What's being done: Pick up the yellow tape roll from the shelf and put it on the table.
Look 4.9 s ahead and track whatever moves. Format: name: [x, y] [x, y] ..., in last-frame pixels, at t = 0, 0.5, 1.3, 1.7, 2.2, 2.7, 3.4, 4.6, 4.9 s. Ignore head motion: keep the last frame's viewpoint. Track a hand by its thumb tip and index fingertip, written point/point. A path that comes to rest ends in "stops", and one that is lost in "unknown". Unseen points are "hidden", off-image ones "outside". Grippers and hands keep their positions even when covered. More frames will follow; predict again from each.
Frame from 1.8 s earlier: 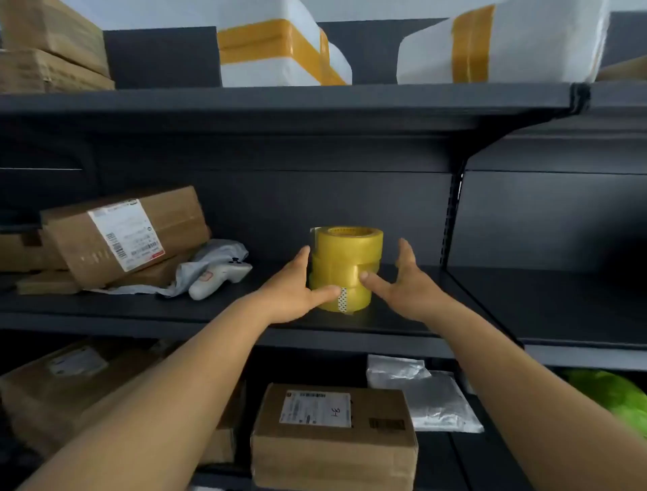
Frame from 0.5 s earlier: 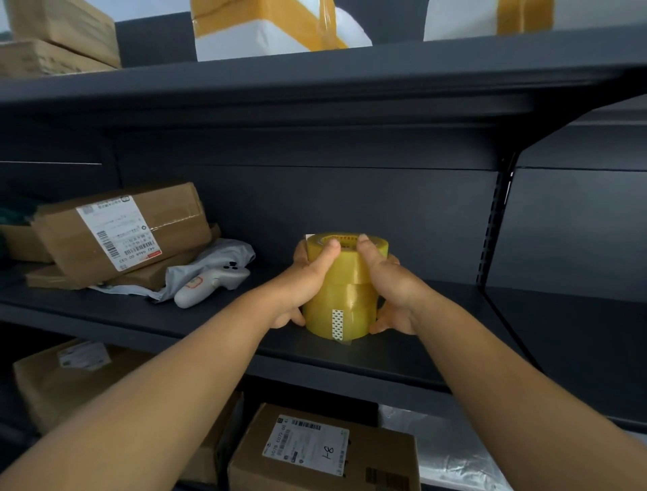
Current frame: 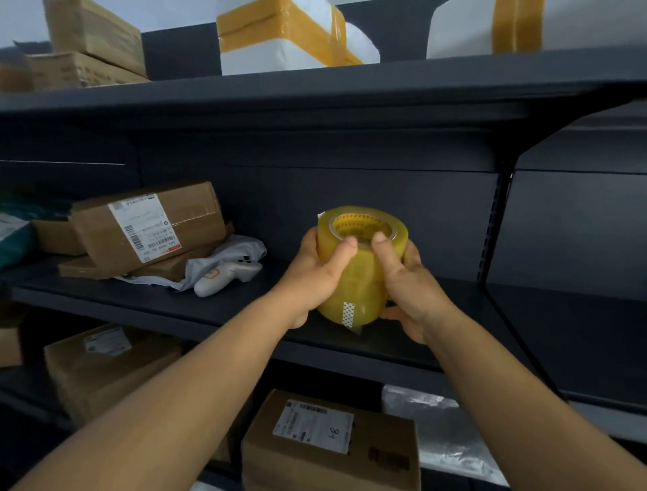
yellow tape roll: [362, 238] [402, 322] hidden hidden hidden hidden hidden hidden hidden
stack of yellow tape rolls: [354, 294] [381, 432] hidden hidden hidden hidden hidden hidden hidden
left hand: [353, 231]/[334, 223] [382, 347]/[368, 280] unknown
right hand: [372, 230]/[382, 231] [435, 314]/[445, 301] unknown

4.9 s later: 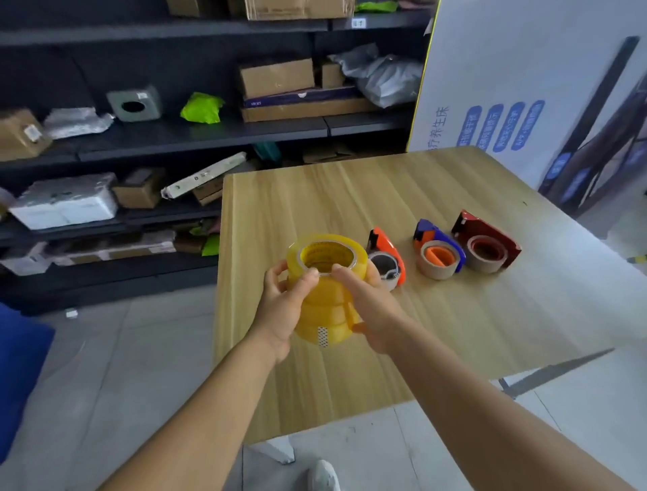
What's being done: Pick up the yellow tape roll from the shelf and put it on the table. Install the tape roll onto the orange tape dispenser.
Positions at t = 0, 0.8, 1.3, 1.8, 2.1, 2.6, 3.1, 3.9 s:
yellow tape roll: [327, 261] [307, 226] [305, 232] stops
stack of yellow tape rolls: [326, 317] [308, 264] [310, 265] stops
orange tape dispenser: [385, 258] [385, 258] [385, 258] [385, 258] [385, 258] [382, 252] [381, 266] [389, 273]
empty tape core: [383, 271] [383, 271] [383, 271] [383, 271] [383, 271] [382, 271] [374, 289] [373, 293]
left hand: [318, 270]/[295, 258] [301, 235]/[285, 225] [300, 242]/[282, 234] [304, 246]/[270, 253] [360, 274]/[330, 268] [374, 264]/[365, 264] [358, 283]/[360, 282] [356, 282]/[352, 287]
right hand: [331, 266]/[338, 259] [310, 238]/[317, 224] [306, 243]/[313, 229] [317, 234]/[339, 229] [356, 255]/[365, 241] [392, 267]/[382, 250] [388, 274]/[382, 260] [383, 280]/[382, 283]

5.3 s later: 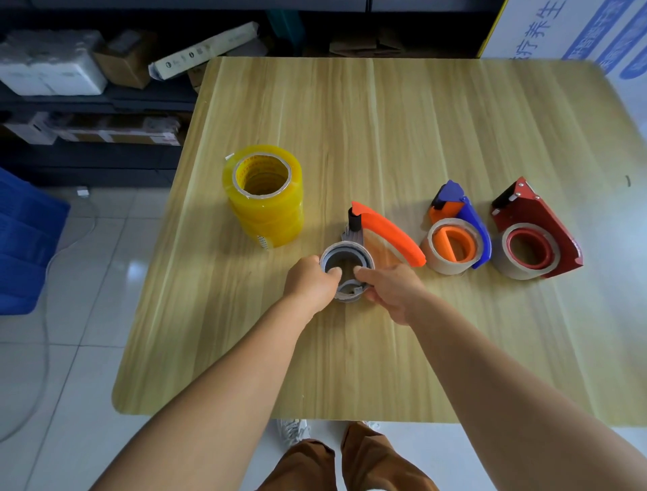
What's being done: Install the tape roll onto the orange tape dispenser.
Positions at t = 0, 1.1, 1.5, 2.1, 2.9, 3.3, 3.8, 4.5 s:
yellow tape roll: [263, 179] [263, 179] [263, 179] [264, 174] [352, 245] [354, 256] [351, 248] [353, 243]
orange tape dispenser: [369, 248] [372, 224] stops
empty tape core: [347, 269] [254, 274] [251, 270] stops
left hand: [337, 267]/[330, 265] [231, 269]/[230, 265] [241, 238]/[217, 226] [254, 182]/[217, 167] [338, 245]/[308, 226] [336, 254]/[309, 233] [334, 249]/[310, 227] [340, 246]/[315, 226]
right hand: [353, 271]/[361, 281] [270, 261]/[271, 254] [268, 223]/[293, 216] [281, 180]/[307, 150] [375, 240]/[381, 208] [378, 251]/[384, 222] [378, 246]/[379, 211] [376, 242]/[370, 214]

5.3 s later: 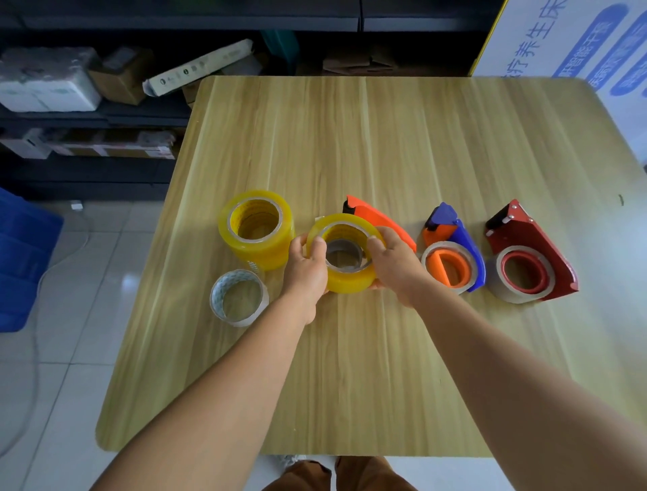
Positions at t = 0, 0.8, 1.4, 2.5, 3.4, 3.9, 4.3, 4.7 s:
yellow tape roll: [344, 252] [345, 270] [344, 271] [358, 301] [362, 306] [354, 310] [353, 310] [345, 310]
orange tape dispenser: [372, 221] [372, 221] [351, 232] [367, 263] [356, 261] [321, 293] [309, 297] [304, 292]
left hand: [316, 235]/[309, 230] [314, 250]/[312, 251] [327, 254]/[306, 247] [353, 268]/[344, 299] [347, 256]/[347, 257] [332, 240]/[330, 243] [326, 236]/[326, 242] [309, 229]/[310, 235]
right hand: [371, 232]/[369, 227] [374, 242]/[368, 250] [346, 257]/[379, 218] [338, 299]/[383, 238] [353, 304]/[358, 265] [328, 294]/[345, 279] [326, 308]/[339, 282] [326, 304]/[342, 280]

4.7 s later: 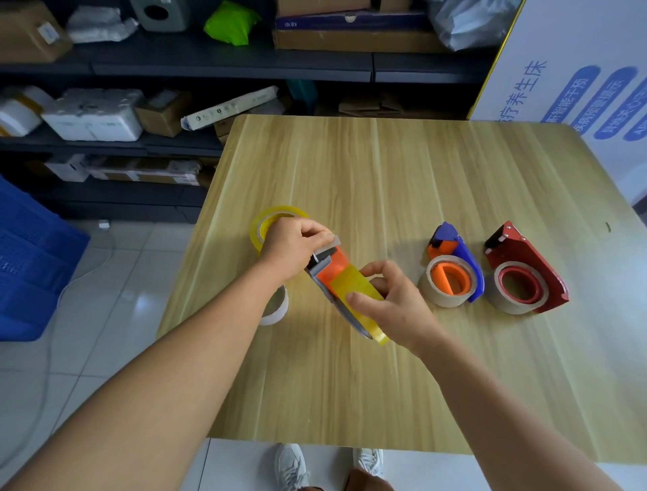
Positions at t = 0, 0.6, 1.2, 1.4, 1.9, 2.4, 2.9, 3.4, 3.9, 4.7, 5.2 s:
yellow tape roll: [360, 303] [359, 311] [356, 310] [362, 314] [366, 319] [374, 308] [364, 309] [369, 301] [360, 307] [371, 285] [365, 291]
orange tape dispenser: [331, 274] [341, 273] [334, 272] [332, 275] [334, 278] [337, 266] [331, 267] [338, 260] [335, 264] [349, 241] [337, 242]
left hand: [330, 234]/[332, 239] [328, 232]/[326, 241] [319, 197]/[318, 207] [325, 191]/[322, 203] [318, 187]/[316, 201] [298, 181]/[306, 192] [309, 214]/[315, 221] [308, 218]/[316, 224] [331, 174]/[328, 180] [336, 95]/[335, 106] [305, 151]/[298, 157]
right hand: [345, 294]/[358, 276] [344, 292]/[360, 290] [352, 327]/[345, 311] [351, 309]/[346, 308] [351, 318]/[352, 314] [369, 311]/[361, 300] [365, 307]/[355, 311] [371, 293]/[358, 299] [350, 307]/[348, 307] [357, 303]/[355, 299] [360, 315]/[357, 310]

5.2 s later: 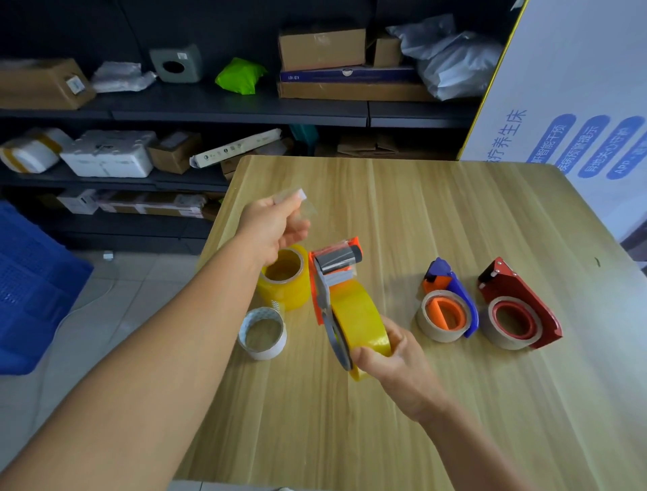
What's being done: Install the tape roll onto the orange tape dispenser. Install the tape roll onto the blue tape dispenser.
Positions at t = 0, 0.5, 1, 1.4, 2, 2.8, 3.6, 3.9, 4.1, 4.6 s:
yellow tape roll: [359, 328] [354, 324] [343, 363] [331, 376] [329, 377] [316, 387] [321, 383] [324, 391] stops
orange tape dispenser: [332, 280] [329, 280] [328, 337] [316, 354] [313, 357] [314, 354] [312, 362] [320, 342] stops
left hand: [304, 195]/[298, 200] [325, 294]/[331, 293] [315, 337]/[335, 363] [322, 389]/[323, 393] [315, 382]/[318, 389] [307, 331]/[305, 357] [315, 320]/[308, 330] [358, 302]/[350, 287] [404, 300]/[392, 282] [423, 311]/[405, 298]
right hand: [354, 352]/[351, 347] [342, 326]/[330, 324] [326, 324]/[334, 347] [310, 333]/[317, 358] [316, 333]/[329, 355] [321, 330]/[321, 362] [329, 320]/[347, 329] [372, 296]/[384, 295] [415, 293]/[423, 286] [445, 310]/[442, 283]

